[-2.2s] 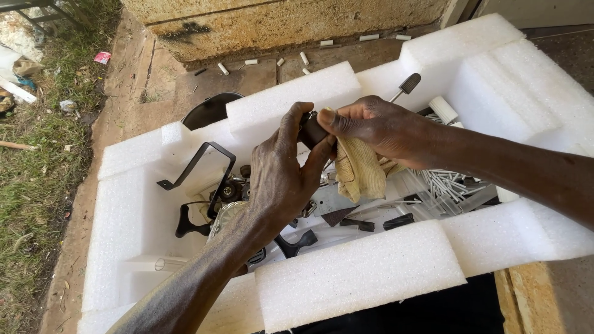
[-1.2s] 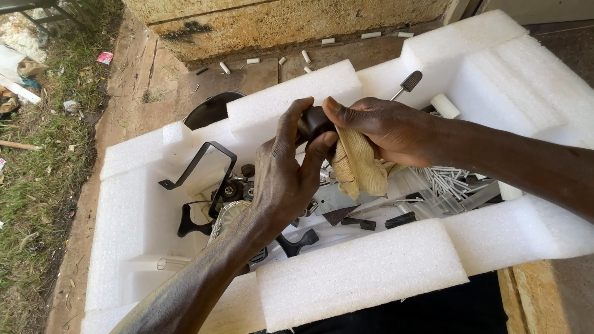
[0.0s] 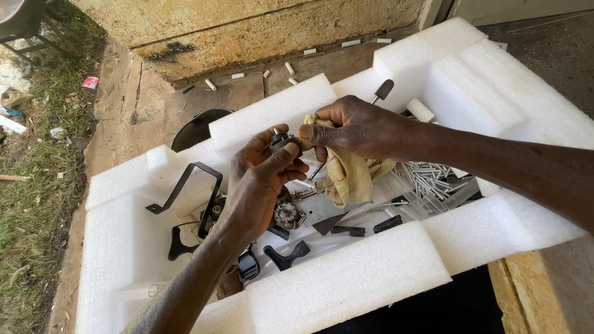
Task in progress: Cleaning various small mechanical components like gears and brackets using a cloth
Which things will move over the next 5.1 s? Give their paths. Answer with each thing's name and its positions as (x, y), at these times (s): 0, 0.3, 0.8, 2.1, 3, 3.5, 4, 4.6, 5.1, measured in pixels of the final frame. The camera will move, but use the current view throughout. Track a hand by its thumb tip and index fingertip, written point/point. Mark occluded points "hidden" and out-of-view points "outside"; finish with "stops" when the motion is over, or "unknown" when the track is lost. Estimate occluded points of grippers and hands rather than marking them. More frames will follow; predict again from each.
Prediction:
dark cylindrical gear part with metal shaft: (283, 144) (284, 145) (290, 152) (296, 157) stops
pale yellow cloth: (349, 173) (361, 153) (345, 179) stops
left hand: (296, 150)/(291, 131) (300, 152)/(294, 124) (309, 165)/(297, 134) (312, 167)/(304, 134) stops
right hand: (298, 133)/(316, 159) (316, 94)/(323, 65) (308, 135)/(313, 133) (302, 152)/(301, 144) (302, 153)/(296, 144) (303, 155)/(295, 145) (305, 158)/(299, 143) stops

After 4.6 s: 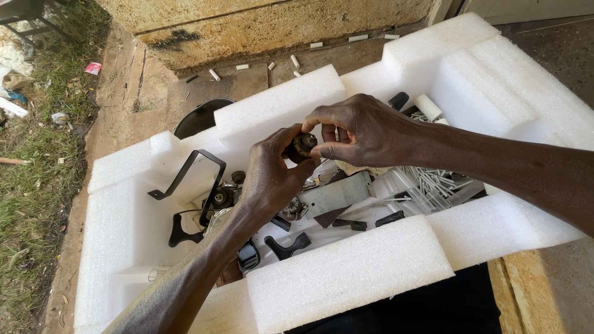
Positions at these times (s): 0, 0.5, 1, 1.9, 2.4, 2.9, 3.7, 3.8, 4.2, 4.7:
right hand: (313, 150)/(306, 135) (313, 151)/(310, 133) (311, 145)/(313, 135) (314, 147)/(314, 139) (314, 147)/(311, 137) (316, 147)/(312, 139) (318, 144)/(316, 140) (319, 144)/(314, 139) (318, 148)/(320, 148) (315, 147)/(318, 147)

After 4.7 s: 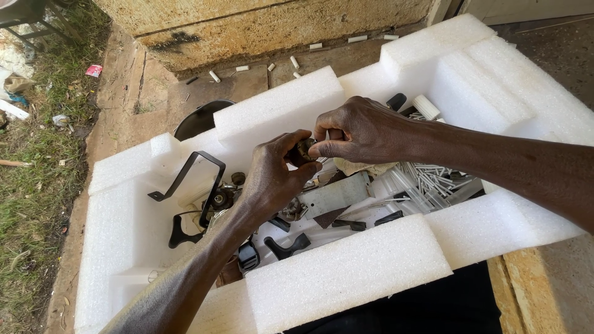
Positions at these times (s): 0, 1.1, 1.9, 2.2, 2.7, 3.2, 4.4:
left hand: (315, 164)/(311, 133) (317, 165)/(312, 132) (320, 165)/(314, 132) (318, 163)/(313, 130) (326, 167)/(319, 130) (328, 173)/(322, 137) (316, 162)/(317, 137)
right hand: (314, 148)/(316, 148) (313, 146)/(315, 142) (311, 137)/(311, 143) (312, 140)/(313, 142) (313, 143)/(313, 139) (316, 173)/(318, 141) (313, 158)/(303, 136)

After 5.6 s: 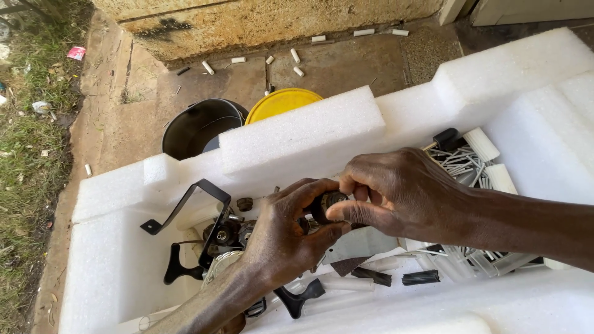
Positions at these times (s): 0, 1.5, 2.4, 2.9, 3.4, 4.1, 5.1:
dark cylindrical gear part with metal shaft: (329, 207) (327, 197) (319, 186) (321, 183) (324, 176) (324, 176) (312, 184)
pale yellow cloth: (385, 216) (385, 216) (385, 216) (385, 216) (385, 216) (385, 216) (397, 157)
left hand: (351, 222)/(348, 186) (347, 213)/(338, 182) (306, 165)/(337, 191) (309, 168)/(323, 186) (313, 179)/(318, 157) (300, 170)/(315, 162) (301, 176)/(304, 166)
right hand: (330, 218)/(351, 200) (333, 178)/(364, 194) (335, 187)/(347, 188) (338, 191)/(343, 189) (340, 179)/(349, 195) (343, 183)/(349, 185) (387, 196)/(396, 203)

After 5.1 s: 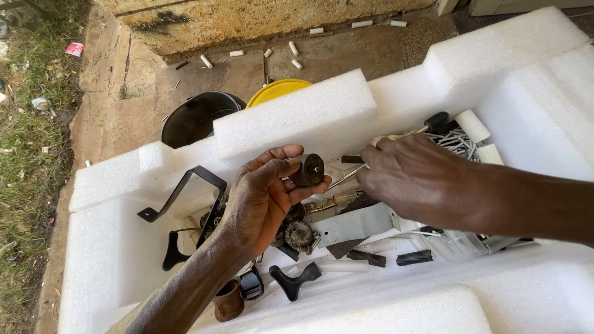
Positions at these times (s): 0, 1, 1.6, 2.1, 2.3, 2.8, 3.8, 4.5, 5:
dark cylindrical gear part with metal shaft: (307, 170) (318, 173) (321, 168) (318, 163) (318, 165) (319, 164) (312, 174) (329, 170) (344, 183)
pale yellow cloth: (390, 142) (356, 185) (359, 187) (360, 189) (359, 190) (362, 187) (352, 186) (372, 194) (370, 197)
left hand: (296, 161)/(299, 152) (314, 163)/(325, 160) (319, 170)/(324, 156) (325, 179)/(312, 140) (323, 175)/(329, 155) (316, 173)/(311, 148) (333, 192)/(313, 137) (341, 185)/(323, 139) (347, 197)/(341, 159)
right hand: (382, 183)/(391, 189) (333, 175)/(333, 166) (335, 170)/(342, 172) (335, 168)/(336, 173) (337, 167)/(338, 169) (333, 164)/(332, 167) (333, 178)/(327, 163) (338, 143)/(323, 158) (343, 151)/(346, 166)

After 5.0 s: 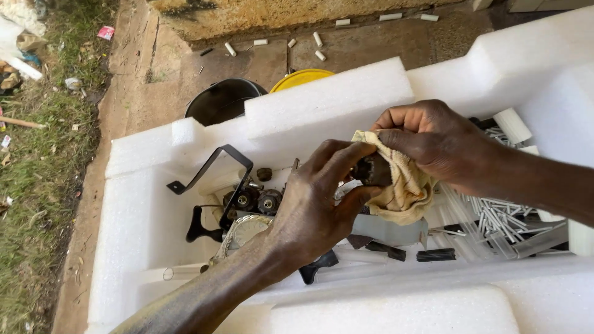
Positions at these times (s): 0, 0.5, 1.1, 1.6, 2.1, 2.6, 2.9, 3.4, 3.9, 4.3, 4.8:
dark cylindrical gear part with metal shaft: (372, 170) (375, 173) (243, 146) (206, 184) (210, 182) (218, 178) (221, 171) stops
pale yellow cloth: (402, 184) (404, 186) (444, 151) (460, 137) (457, 139) (454, 140) (450, 141) (447, 144) (445, 148) (443, 153) (441, 175)
left hand: (374, 184)/(371, 145) (375, 186)/(374, 143) (254, 166)/(243, 123) (214, 202)/(219, 167) (221, 199)/(215, 169) (233, 187)/(216, 168) (233, 181)/(215, 166) (250, 167)/(233, 151) (307, 240)/(290, 195) (309, 234)/(290, 212) (317, 237)/(292, 208)
right hand: (372, 139)/(374, 154) (367, 141)/(367, 164) (418, 92)/(404, 108) (436, 55)/(440, 79) (429, 64)/(433, 85) (425, 66)/(431, 87) (422, 69)/(427, 87) (413, 81)/(418, 94) (411, 82)/(418, 99) (402, 105)/(405, 121) (391, 139)/(388, 149)

